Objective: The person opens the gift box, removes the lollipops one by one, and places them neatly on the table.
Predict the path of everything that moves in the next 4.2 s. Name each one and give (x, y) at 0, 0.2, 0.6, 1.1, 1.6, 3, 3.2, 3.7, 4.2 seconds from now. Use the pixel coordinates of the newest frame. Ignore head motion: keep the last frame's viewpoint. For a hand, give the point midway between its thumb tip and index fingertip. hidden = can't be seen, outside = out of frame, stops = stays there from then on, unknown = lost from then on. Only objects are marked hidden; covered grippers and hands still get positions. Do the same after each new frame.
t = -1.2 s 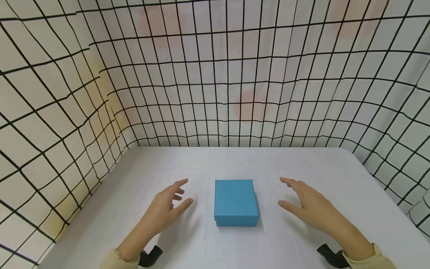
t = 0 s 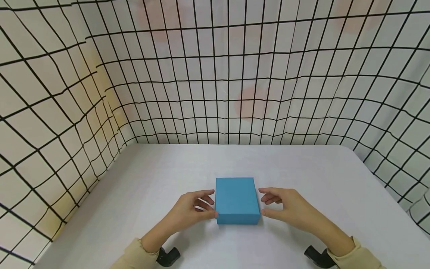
blue gift box lid: (237, 197) (237, 197) (238, 198) (237, 196) (237, 196) (238, 189) (237, 187) (231, 183) (215, 179)
left hand: (220, 201) (220, 203) (221, 205) (221, 204) (221, 204) (221, 198) (221, 196) (214, 192) (197, 186)
right hand: (261, 200) (260, 202) (258, 204) (258, 202) (258, 202) (260, 194) (259, 192) (253, 189) (239, 187)

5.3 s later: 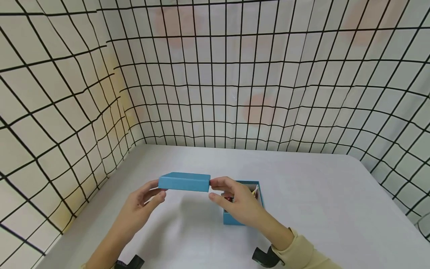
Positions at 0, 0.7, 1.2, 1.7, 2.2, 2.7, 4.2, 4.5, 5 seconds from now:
blue gift box lid: (185, 182) (171, 187) (168, 192) (170, 197) stops
left hand: (170, 186) (155, 190) (154, 196) (157, 200) (159, 202) (159, 203) (213, 196) (220, 198) (227, 200)
right hand: (213, 189) (194, 195) (188, 199) (188, 205) (188, 208) (187, 208) (242, 187) (250, 188) (250, 185)

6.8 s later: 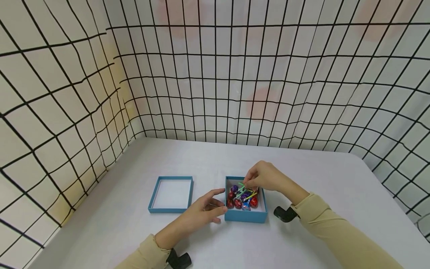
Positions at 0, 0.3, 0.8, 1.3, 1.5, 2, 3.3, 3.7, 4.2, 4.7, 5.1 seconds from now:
red lollipop with green stick: (235, 192) (235, 191) (242, 182) (262, 182) (269, 184) (283, 184) (287, 188) stops
right hand: (247, 185) (247, 182) (256, 175) (278, 178) (286, 181) (299, 183) (300, 188) stops

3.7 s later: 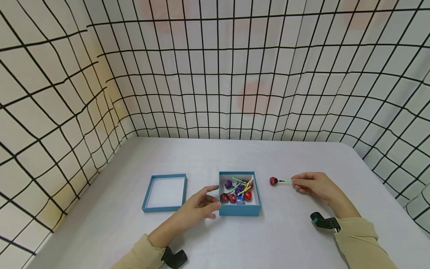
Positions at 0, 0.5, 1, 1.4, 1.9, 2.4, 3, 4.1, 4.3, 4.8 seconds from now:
right hand: (294, 180) (293, 181) (294, 181) (294, 180) (290, 176) (267, 177) (249, 182) (246, 183) (247, 180) (250, 177)

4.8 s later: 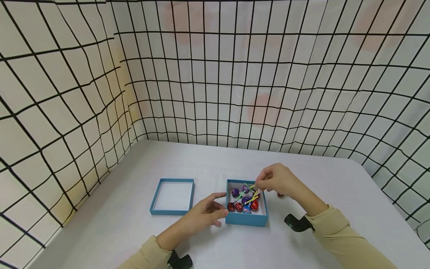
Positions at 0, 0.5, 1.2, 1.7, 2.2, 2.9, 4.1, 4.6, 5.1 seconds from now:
purple lollipop with yellow stick: (250, 188) (253, 185) (259, 182) (267, 180) (277, 183) (285, 190) (287, 199) stops
right hand: (259, 185) (263, 182) (270, 179) (280, 177) (292, 180) (301, 188) (302, 198) (303, 202) (304, 202)

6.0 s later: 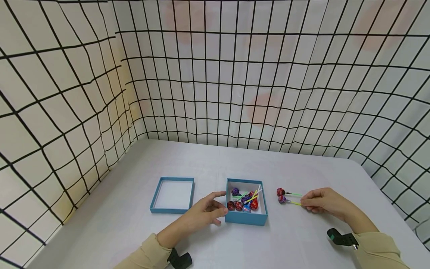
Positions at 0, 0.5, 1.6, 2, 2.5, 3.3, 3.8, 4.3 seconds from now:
right hand: (303, 201) (304, 200) (272, 184) (258, 184) (252, 186) (249, 190) stops

